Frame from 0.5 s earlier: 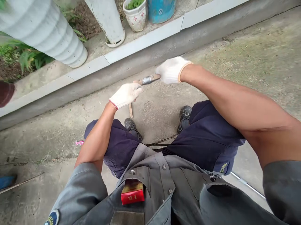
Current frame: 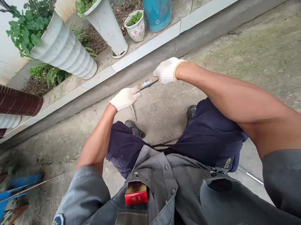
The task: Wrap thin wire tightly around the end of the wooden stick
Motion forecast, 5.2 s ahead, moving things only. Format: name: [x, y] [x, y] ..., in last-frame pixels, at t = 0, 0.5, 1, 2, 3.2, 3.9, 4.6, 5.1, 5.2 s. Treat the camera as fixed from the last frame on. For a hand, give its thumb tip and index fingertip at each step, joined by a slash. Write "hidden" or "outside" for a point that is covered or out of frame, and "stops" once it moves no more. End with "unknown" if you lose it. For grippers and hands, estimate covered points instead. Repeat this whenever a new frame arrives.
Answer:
wooden stick with thick wire coil: [147, 83] [145, 82] [152, 88] [149, 97] [143, 81] [145, 97] [154, 122] [148, 87] [150, 95]
left hand: [140, 94]/[137, 100] [142, 87]/[143, 91] [141, 85]/[140, 91] [141, 92]/[139, 97] [143, 93]/[141, 101] [145, 98]/[143, 104] [147, 107]/[147, 110] stops
right hand: [164, 80]/[164, 78] [154, 78]/[164, 82] [165, 87]/[166, 85] [162, 95]/[161, 92] [147, 89]/[153, 88] [150, 103]/[155, 101] [165, 123]/[167, 119] [153, 97]/[159, 93] [156, 100]/[160, 95]

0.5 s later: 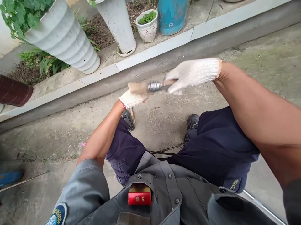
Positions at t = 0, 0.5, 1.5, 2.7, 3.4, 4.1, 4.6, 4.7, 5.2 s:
wooden stick with thick wire coil: [155, 86] [159, 93] [155, 102] [150, 84] [151, 102] [157, 129] [156, 91] [157, 100] [152, 110]
left hand: [151, 91]/[151, 96] [149, 89]/[146, 95] [148, 96]/[145, 101] [150, 98]/[146, 105] [151, 103]/[147, 108] [152, 112]/[151, 116] stops
right hand: [166, 84]/[175, 88] [173, 93]/[174, 92] [170, 102]/[169, 99] [154, 93]/[160, 93] [158, 110]/[162, 107] [170, 132]/[172, 128] [160, 103]/[166, 99] [162, 107]/[167, 101] [161, 120]/[165, 116]

